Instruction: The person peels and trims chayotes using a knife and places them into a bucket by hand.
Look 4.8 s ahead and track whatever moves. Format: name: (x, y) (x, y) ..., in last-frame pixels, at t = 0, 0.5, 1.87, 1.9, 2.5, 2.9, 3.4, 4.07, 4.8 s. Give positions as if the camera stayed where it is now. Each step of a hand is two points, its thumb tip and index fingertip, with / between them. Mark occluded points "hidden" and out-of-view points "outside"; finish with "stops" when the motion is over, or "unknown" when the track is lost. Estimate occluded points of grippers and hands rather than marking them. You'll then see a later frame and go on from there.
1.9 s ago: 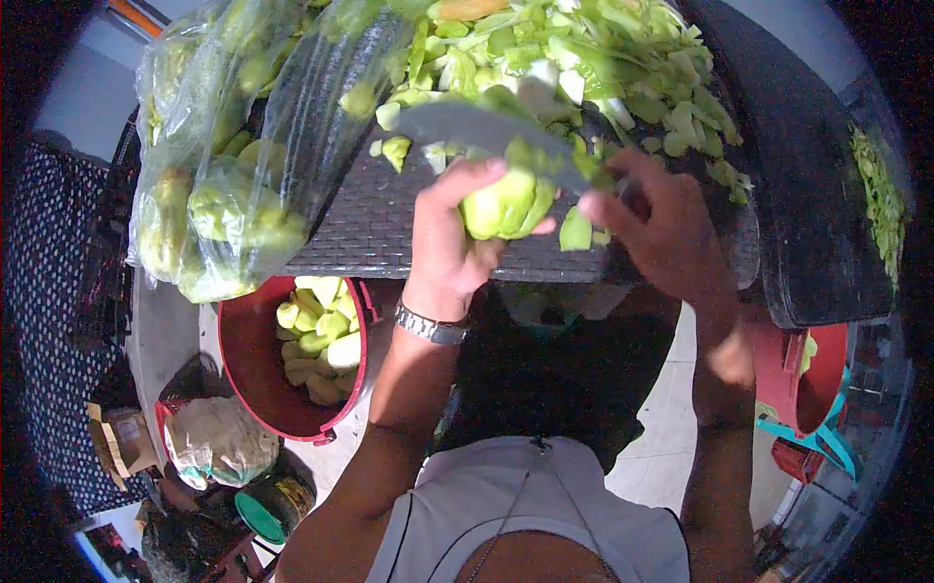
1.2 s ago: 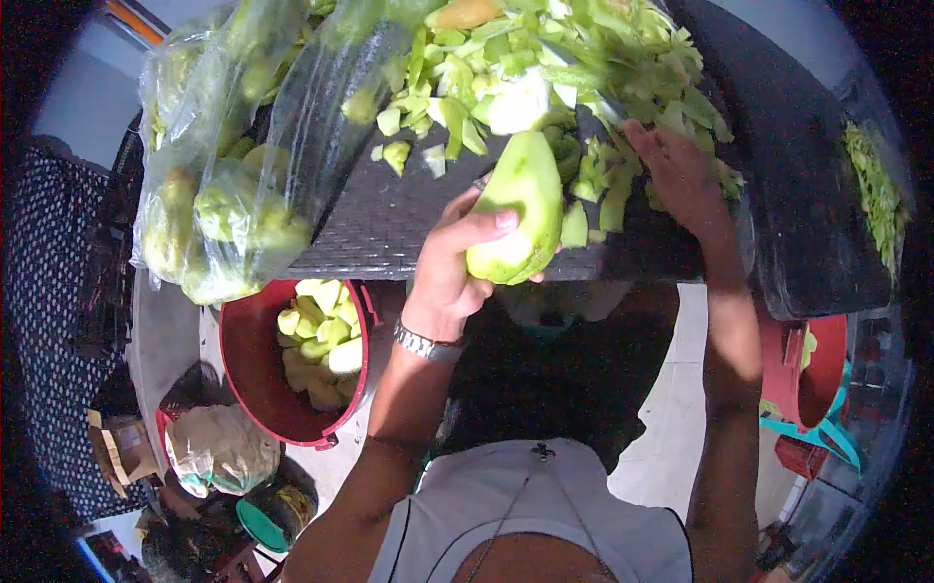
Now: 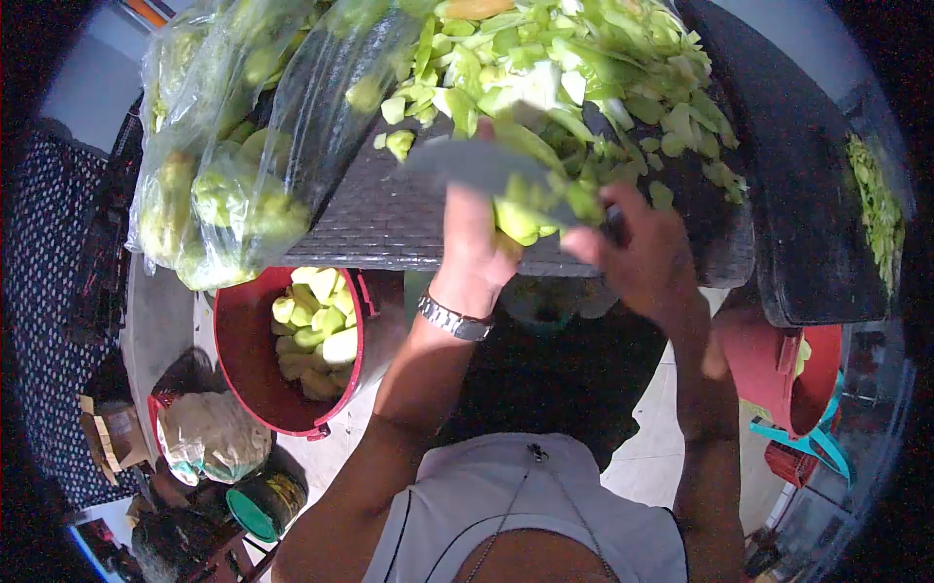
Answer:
large kitchen knife with orange handle: (522, 187) (547, 153) (602, 114) (600, 111) (499, 211) (512, 193) (564, 105) (526, 152) (494, 237)
pale green chayote: (525, 189) (524, 199) (525, 199) (524, 197) (532, 153) (540, 173) (519, 183) (535, 217) (524, 174)
left hand: (477, 126)/(515, 129) (479, 128)/(527, 133) (481, 136)/(552, 143) (480, 130)/(545, 137) (490, 132)/(528, 126) (486, 137)/(531, 128) (470, 138)/(537, 138) (564, 239)/(552, 158) (490, 130)/(523, 123)
right hand: (565, 241)/(598, 204) (593, 215)/(626, 191) (619, 170)/(625, 147) (621, 167)/(626, 146) (554, 251)/(593, 204) (569, 242)/(600, 201) (599, 148)/(611, 150) (591, 188)/(625, 168) (543, 282)/(584, 231)

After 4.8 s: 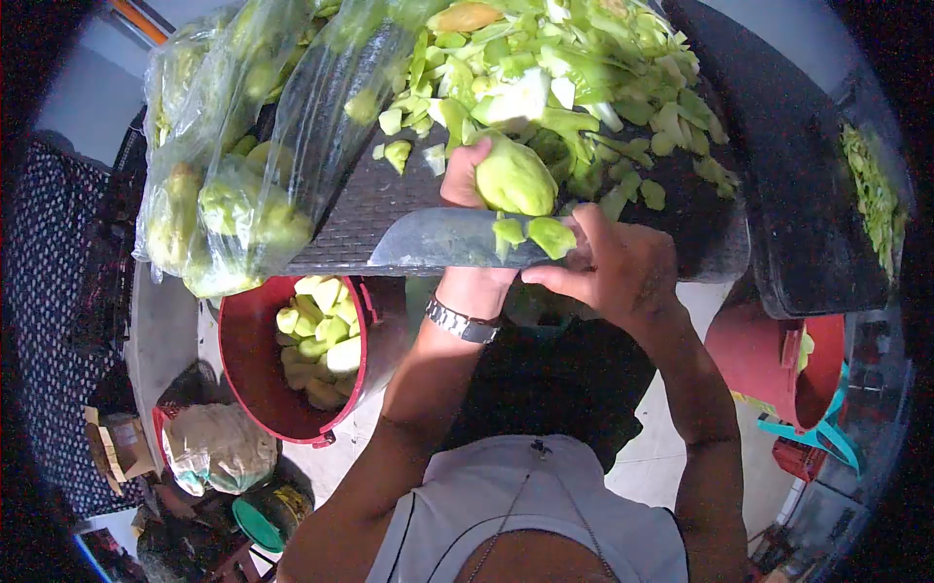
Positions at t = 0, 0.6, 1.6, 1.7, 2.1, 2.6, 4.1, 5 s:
large kitchen knife with orange handle: (489, 239) (589, 114) (597, 102) (593, 105) (548, 128) (602, 96) (523, 238) (600, 121)
pale green chayote: (515, 178) (500, 184) (508, 190) (506, 188) (510, 200) (495, 152) (530, 182) (515, 183)
left hand: (481, 137)/(512, 129) (460, 136)/(498, 131) (470, 145)/(521, 140) (466, 145)/(513, 136) (471, 153)/(515, 145) (432, 126)/(498, 96) (537, 209)/(523, 149) (554, 235)/(521, 158)
right hand: (538, 281)/(575, 230) (610, 157)/(622, 158) (609, 129)/(616, 148) (603, 154)/(605, 154) (591, 167)/(619, 148) (642, 136)/(623, 190) (580, 257)/(613, 197) (633, 158)/(643, 167)

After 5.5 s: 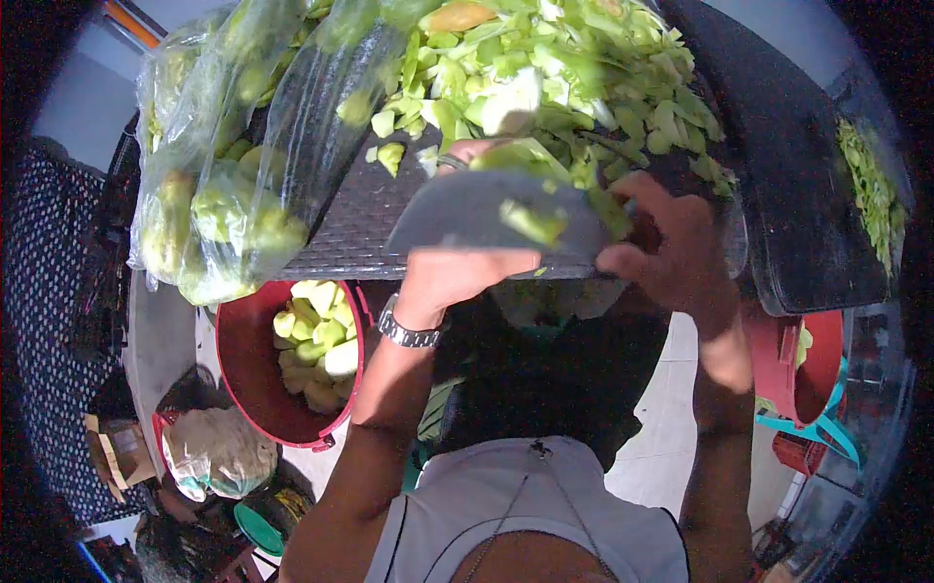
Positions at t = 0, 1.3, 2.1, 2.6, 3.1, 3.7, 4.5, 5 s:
large kitchen knife with orange handle: (522, 217) (541, 190) (673, 105) (581, 140) (608, 138) (535, 200) (523, 219) (470, 194)
pale green chayote: (514, 160) (532, 195) (487, 196) (464, 184) (505, 177) (519, 201) (526, 221) (489, 201)
left hand: (553, 244)/(521, 160) (563, 239)/(526, 154) (461, 145)/(503, 148) (404, 155)/(455, 128) (455, 143)/(503, 125) (474, 153)/(499, 137) (471, 164)/(506, 151) (395, 143)/(376, 102)
right hand: (588, 258)/(616, 200) (593, 236)/(620, 203) (684, 146)/(681, 134) (567, 168)/(548, 219) (592, 212)/(586, 217) (570, 284)/(565, 223) (558, 269)/(556, 228) (519, 246)/(543, 216)

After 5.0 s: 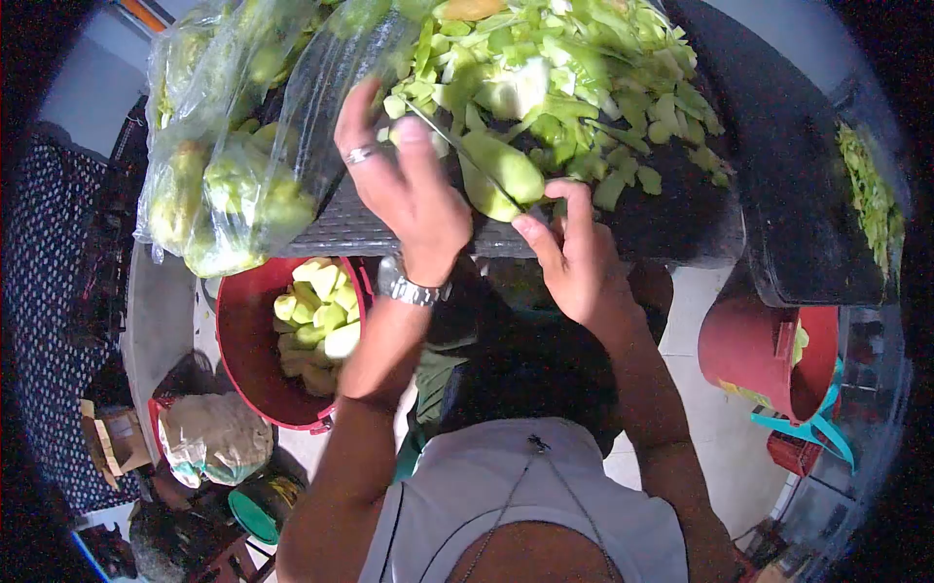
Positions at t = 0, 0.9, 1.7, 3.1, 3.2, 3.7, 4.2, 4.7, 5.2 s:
large kitchen knife with orange handle: (482, 169) (546, 167) (547, 160) (693, 144) (664, 146) (579, 144) (583, 192) stops
pale green chayote: (499, 176) (528, 186) (553, 134) (537, 112) (533, 123) (527, 150) (520, 163) (540, 182) (550, 188)
left hand: (417, 111)/(399, 76) (548, 152)/(521, 142) (537, 177)/(514, 112) (506, 73)/(558, 69) (489, 83)/(546, 76) (478, 109)/(538, 101) (479, 121)/(503, 107) (491, 136)/(525, 131) (497, 141)/(545, 145)
right hand: (527, 220)/(550, 192) (568, 206)/(577, 162) (560, 179)/(578, 173) (680, 184)/(664, 199) (666, 188)/(644, 206) (615, 217)/(613, 206) (579, 296)/(588, 254) (585, 251)/(592, 249) (585, 259)/(580, 253)

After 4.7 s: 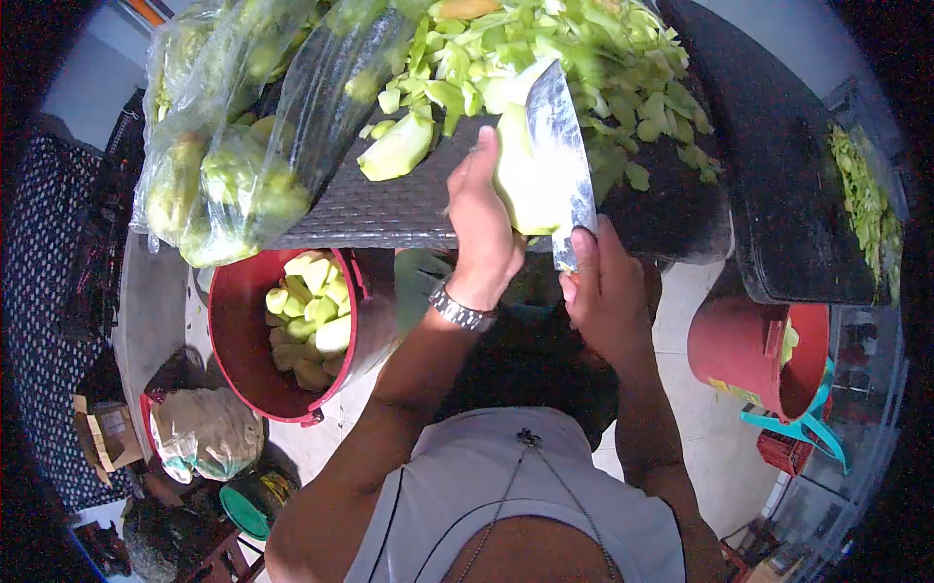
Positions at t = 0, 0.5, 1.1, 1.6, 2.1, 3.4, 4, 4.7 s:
large kitchen knife with orange handle: (566, 181) (567, 183) (566, 179) (557, 178) (678, 212) (487, 188) (545, 138) (468, 209)
pale green chayote: (528, 175) (538, 182) (528, 191) (516, 190) (486, 178) (525, 211) (479, 168) (483, 161)
left hand: (481, 130)/(515, 126) (487, 136)/(534, 140) (479, 136)/(521, 133) (470, 139)/(523, 127) (424, 143)/(489, 145) (460, 189)/(504, 169) (418, 140)/(459, 128) (421, 142)/(476, 128)
right hand: (571, 243)/(579, 241) (571, 250)/(568, 245) (564, 262)/(565, 246) (587, 238)/(557, 272) (652, 273)/(593, 242) (520, 241)/(552, 187) (569, 165)/(523, 169) (509, 251)/(549, 180)

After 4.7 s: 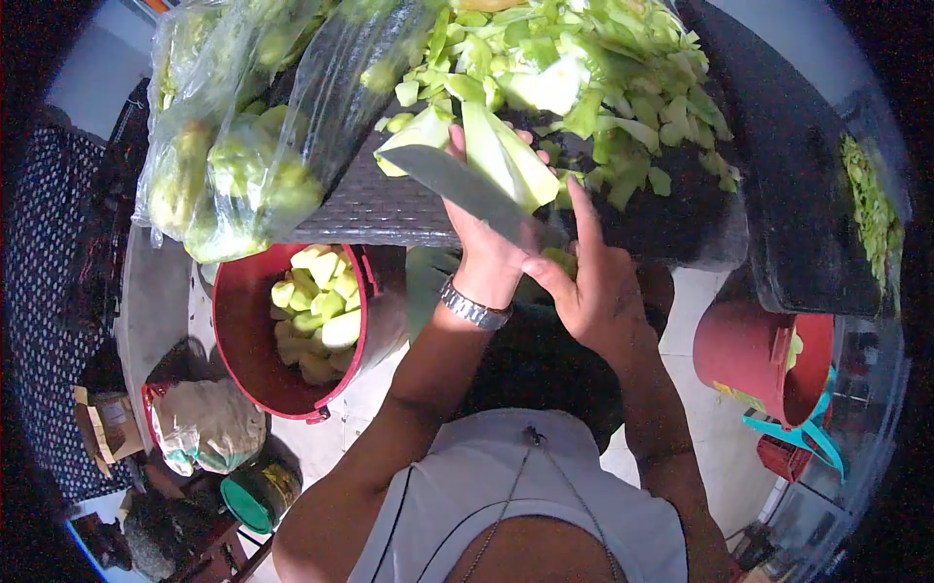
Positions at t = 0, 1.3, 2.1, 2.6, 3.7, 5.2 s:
large kitchen knife with orange handle: (493, 210) (505, 200) (563, 203) (562, 218) (599, 200) (553, 195)
pale green chayote: (509, 160) (522, 179) (527, 191) (520, 176) (509, 156) (541, 185)
left hand: (445, 138)/(502, 126) (473, 161)/(516, 155) (495, 153)/(542, 148) (484, 133)/(534, 137) (460, 119)/(514, 117) (502, 152)/(535, 144)
right hand: (535, 256)/(578, 184) (547, 259)/(568, 206) (569, 262)/(567, 255) (572, 251)/(558, 276) (596, 269)/(606, 248) (571, 253)/(575, 234)

